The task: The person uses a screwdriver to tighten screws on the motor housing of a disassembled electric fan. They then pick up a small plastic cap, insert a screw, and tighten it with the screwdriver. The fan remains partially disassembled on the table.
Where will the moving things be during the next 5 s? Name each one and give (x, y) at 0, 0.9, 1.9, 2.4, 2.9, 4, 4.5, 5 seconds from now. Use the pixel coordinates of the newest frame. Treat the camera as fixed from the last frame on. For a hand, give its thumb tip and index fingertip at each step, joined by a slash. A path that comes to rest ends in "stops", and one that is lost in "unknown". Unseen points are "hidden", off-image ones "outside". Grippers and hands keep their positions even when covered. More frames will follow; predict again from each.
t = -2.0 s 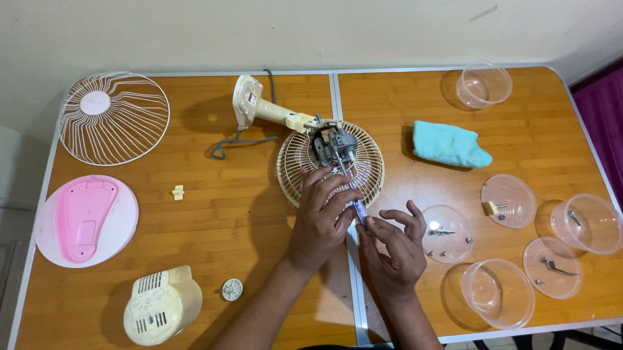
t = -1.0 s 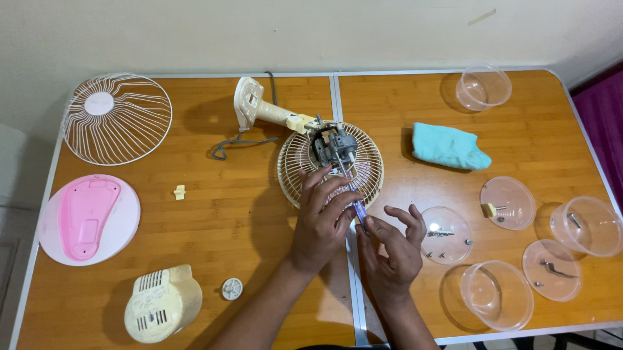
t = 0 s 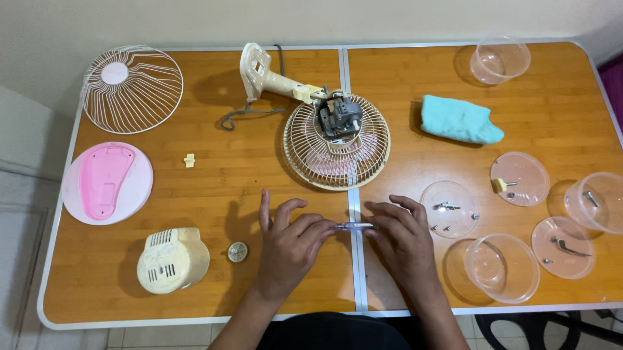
left hand: (332, 233)/(331, 224) (329, 233)/(329, 227) (320, 156)/(299, 127) (337, 189)/(317, 155) (350, 210)/(339, 175) (342, 208)/(339, 176) (308, 241)/(308, 213) (228, 280)/(214, 254)
right hand: (366, 233)/(371, 217) (359, 232)/(364, 217) (334, 201)/(343, 172) (359, 184)/(372, 162) (367, 178)/(388, 144) (357, 190)/(364, 159) (332, 222)/(330, 191) (264, 257)/(254, 239)

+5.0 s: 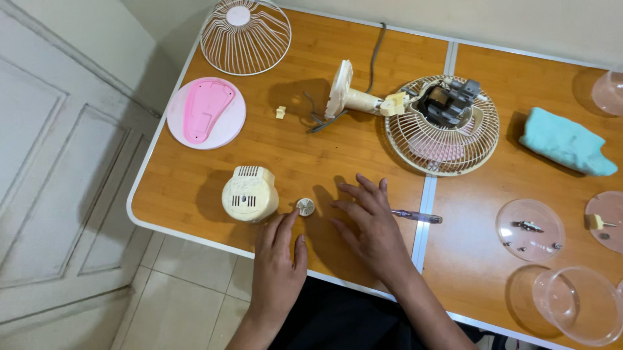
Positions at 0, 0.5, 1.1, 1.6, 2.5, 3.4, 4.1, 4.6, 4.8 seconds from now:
small round white plastic gear cap: (306, 207) (307, 203) (321, 209) (394, 223) (452, 230) (433, 219) (436, 235) (435, 236) (438, 232)
left hand: (302, 236)/(295, 208) (301, 231)/(297, 209) (312, 226)/(314, 209) (389, 225)/(393, 211) (454, 244)/(456, 217) (430, 234)/(432, 212) (436, 239)/(433, 228) (421, 228)/(430, 215) (427, 236)/(433, 220)
right hand: (336, 225)/(334, 206) (317, 221)/(313, 203) (330, 222)/(331, 210) (407, 234)/(410, 219) (462, 247)/(470, 223) (440, 234)/(455, 212) (445, 240)/(454, 228) stops

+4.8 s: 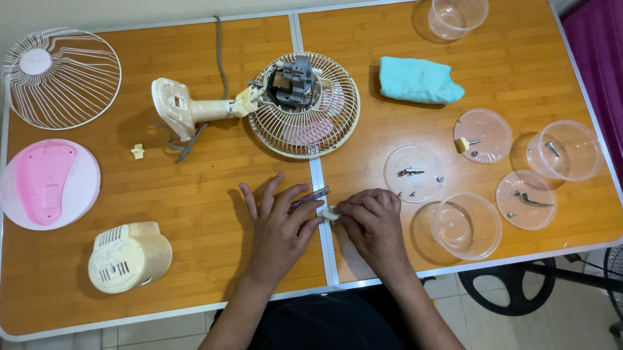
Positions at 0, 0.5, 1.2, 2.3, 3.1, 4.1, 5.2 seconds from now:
bent metal link with screw: (534, 201) (534, 201) (534, 201) (527, 197) (522, 197) (427, 202) (325, 181)
left hand: (321, 222)/(321, 205) (327, 226)/(325, 213) (409, 238)/(417, 208) (515, 204)/(514, 192) (517, 200)/(524, 187) (437, 209)/(431, 194) (317, 183)/(314, 177)
right hand: (340, 219)/(339, 207) (344, 220)/(344, 206) (418, 238)/(424, 222) (547, 205)/(559, 198) (539, 204)/(548, 197) (443, 216)/(447, 207) (332, 180)/(330, 173)

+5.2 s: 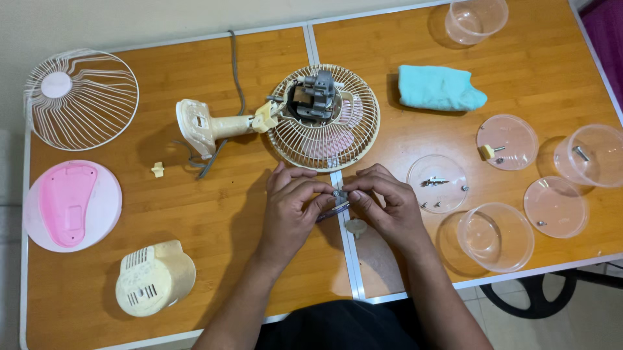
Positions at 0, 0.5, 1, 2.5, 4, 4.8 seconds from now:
bent metal link with screw: (340, 193) (339, 193) (351, 192) (348, 192) (336, 182) (335, 180)
left hand: (333, 198)/(330, 192) (330, 194)/(329, 190) (337, 199)/(334, 191) (332, 197)/(330, 190) (320, 189)/(312, 188) (318, 185)/(313, 181)
right hand: (349, 195)/(347, 188) (352, 197)/(346, 190) (346, 203)/(346, 184) (346, 202)/(346, 184) (348, 195)/(361, 193) (349, 196)/(358, 190)

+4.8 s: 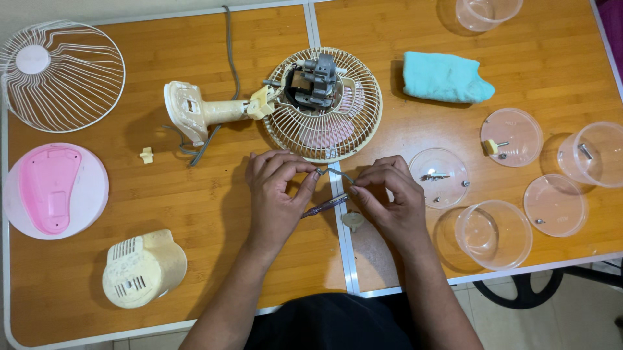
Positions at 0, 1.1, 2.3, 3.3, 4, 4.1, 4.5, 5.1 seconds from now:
small round white plastic gear cap: (352, 220) (352, 220) (352, 220) (356, 217) (351, 204) (348, 199) (341, 193) (342, 193)
bent metal link with screw: (337, 173) (327, 190) (329, 185) (323, 181) (329, 191) (328, 192) hidden hidden
left hand: (318, 176)/(312, 172) (310, 195)/(301, 194) (309, 189)/(303, 179) (330, 197)/(338, 187) (318, 192)/(326, 192) (318, 193)/(326, 193) (318, 195)/(328, 192) (330, 199)/(329, 193)
right hand: (350, 189)/(360, 184) (346, 199)/(348, 188) (361, 200)/(362, 189) (349, 232)/(363, 203) (357, 211)/(364, 195) (358, 205)/(361, 191) (352, 193)/(357, 183) (354, 192)/(364, 189)

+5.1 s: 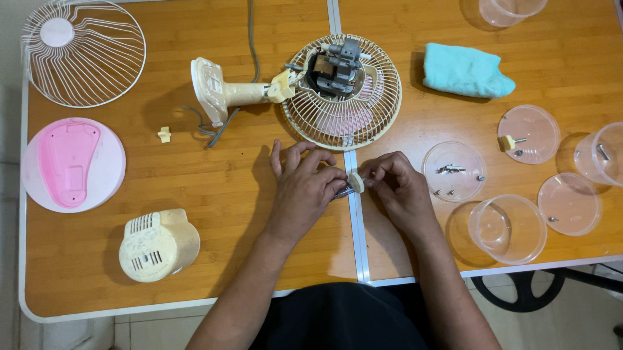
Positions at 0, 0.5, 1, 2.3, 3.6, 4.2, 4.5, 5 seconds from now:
small round white plastic gear cap: (356, 182) (357, 182) (357, 185) (352, 181) (352, 171) stops
right hand: (368, 182)/(378, 179) (367, 180)/(384, 180) (369, 182)/(386, 185) (364, 186)/(357, 176) (363, 174)/(363, 166) stops

